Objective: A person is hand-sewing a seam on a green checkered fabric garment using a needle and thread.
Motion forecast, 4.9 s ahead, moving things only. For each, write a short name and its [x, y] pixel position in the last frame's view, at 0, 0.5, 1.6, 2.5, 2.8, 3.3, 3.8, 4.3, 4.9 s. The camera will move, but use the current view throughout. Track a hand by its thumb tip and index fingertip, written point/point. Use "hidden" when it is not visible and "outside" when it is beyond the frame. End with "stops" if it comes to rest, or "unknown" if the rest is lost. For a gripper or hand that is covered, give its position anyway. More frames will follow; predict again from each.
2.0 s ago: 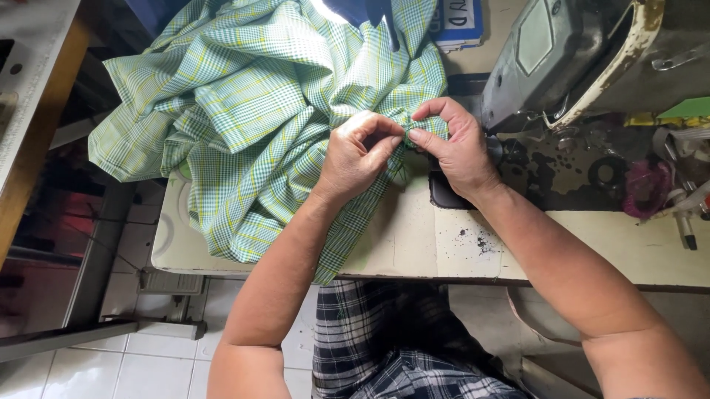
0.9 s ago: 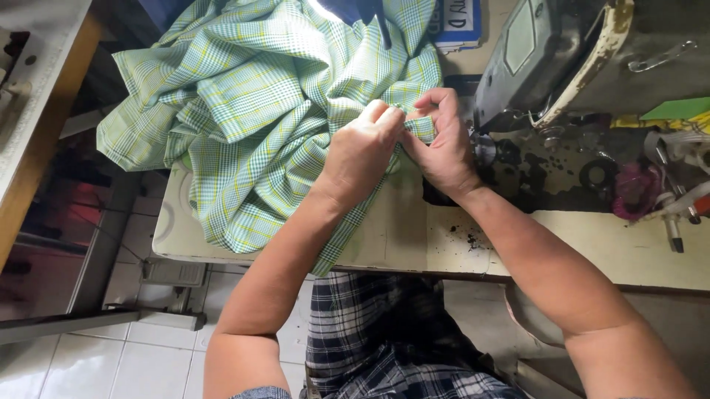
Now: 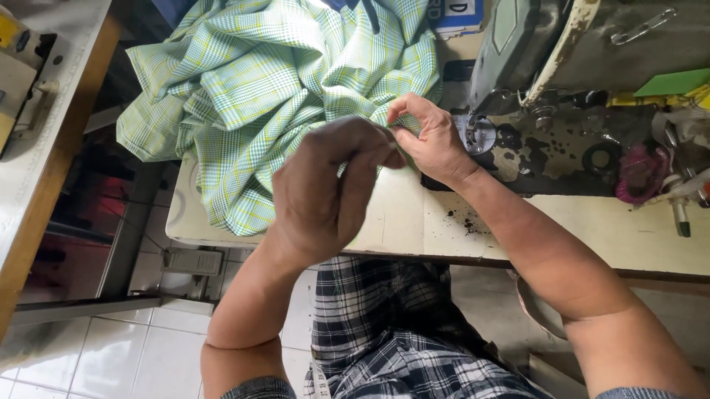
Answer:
sewing needle with green thread: [396, 147] [393, 113] [397, 115] [399, 117] [397, 119] [396, 118] [420, 99] [432, 162] [396, 119]
left hand: [370, 154]/[377, 145] [382, 119]/[388, 117] [383, 125]/[392, 118] [384, 125]/[394, 117] [390, 126]/[394, 118] [390, 123]/[376, 104] [415, 111]/[413, 111] [435, 193]/[453, 181] [387, 129]/[391, 127]
right hand: [397, 127]/[393, 122] [402, 113]/[401, 102] [405, 113]/[407, 102] [404, 115]/[406, 104] [402, 117]/[405, 104] [402, 117]/[415, 99] [403, 118]/[418, 96] [406, 119]/[399, 116] [403, 115]/[401, 104]

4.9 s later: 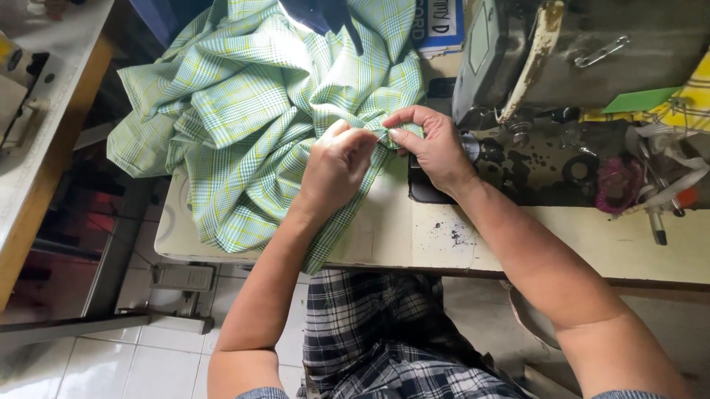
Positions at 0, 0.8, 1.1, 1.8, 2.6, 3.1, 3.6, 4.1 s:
sewing needle with green thread: [379, 135] [380, 135] [380, 136] [381, 137] [380, 141] [396, 120] [396, 119] hidden
left hand: [371, 144]/[375, 143] [369, 144]/[376, 139] [369, 144]/[376, 139] [371, 145]/[379, 139] [375, 144]/[363, 134] [385, 136]/[382, 133] [395, 131]/[389, 125] [403, 118]/[409, 118]
right hand: [387, 131]/[385, 120] [385, 131]/[385, 121] [385, 132]/[385, 122] [385, 134]/[385, 124] [382, 140]/[387, 122] [382, 139]/[399, 115] [390, 142]/[397, 114] [381, 146]/[390, 122]

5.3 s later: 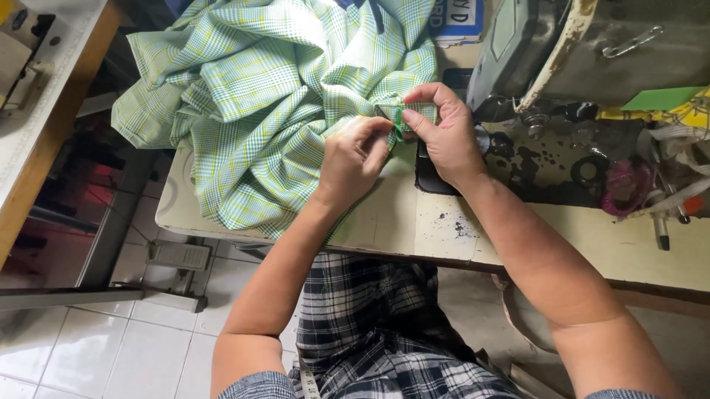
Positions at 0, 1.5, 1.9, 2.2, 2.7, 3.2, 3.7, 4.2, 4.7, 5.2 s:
sewing needle with green thread: [395, 125] [381, 143] [443, 244] [462, 241] [397, 112] [397, 114] [396, 116] stops
left hand: [385, 131]/[392, 126] [364, 142]/[351, 105] [464, 283]/[465, 282] [493, 286]/[497, 280] [385, 119]/[395, 116] [383, 126]/[393, 119] [382, 130]/[393, 122] [380, 130]/[386, 129] [379, 132]/[387, 130] [383, 131]/[389, 123]
right hand: [405, 106]/[409, 97] [398, 115]/[403, 102] [404, 117]/[404, 110] [403, 116]/[404, 112] [405, 109]/[408, 99] [404, 112]/[410, 103] stops

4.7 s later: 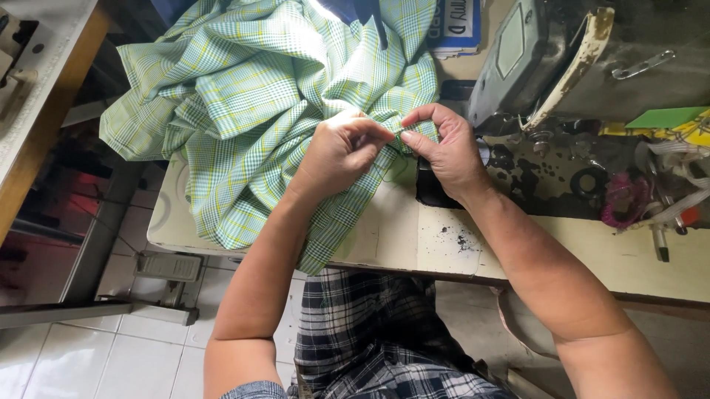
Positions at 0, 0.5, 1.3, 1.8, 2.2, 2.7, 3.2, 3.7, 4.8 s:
sewing needle with green thread: [396, 134] [395, 134] [395, 128] [410, 126] [500, 218] [495, 250] [398, 125] [399, 128] [398, 134]
left hand: [380, 146]/[388, 145] [384, 145]/[391, 138] [385, 132]/[372, 115] [408, 135]/[406, 137] [520, 251]/[527, 233] [514, 282]/[522, 280] [386, 133]/[393, 131] [385, 136]/[393, 133] [386, 140]/[395, 138]
right hand: [401, 131]/[406, 119] [400, 132]/[406, 118] [397, 130]/[410, 110] [395, 127]/[410, 111] [401, 126]/[418, 110] [406, 130]/[416, 113] [408, 123]/[417, 108] [407, 125]/[417, 114] [403, 131]/[409, 121]

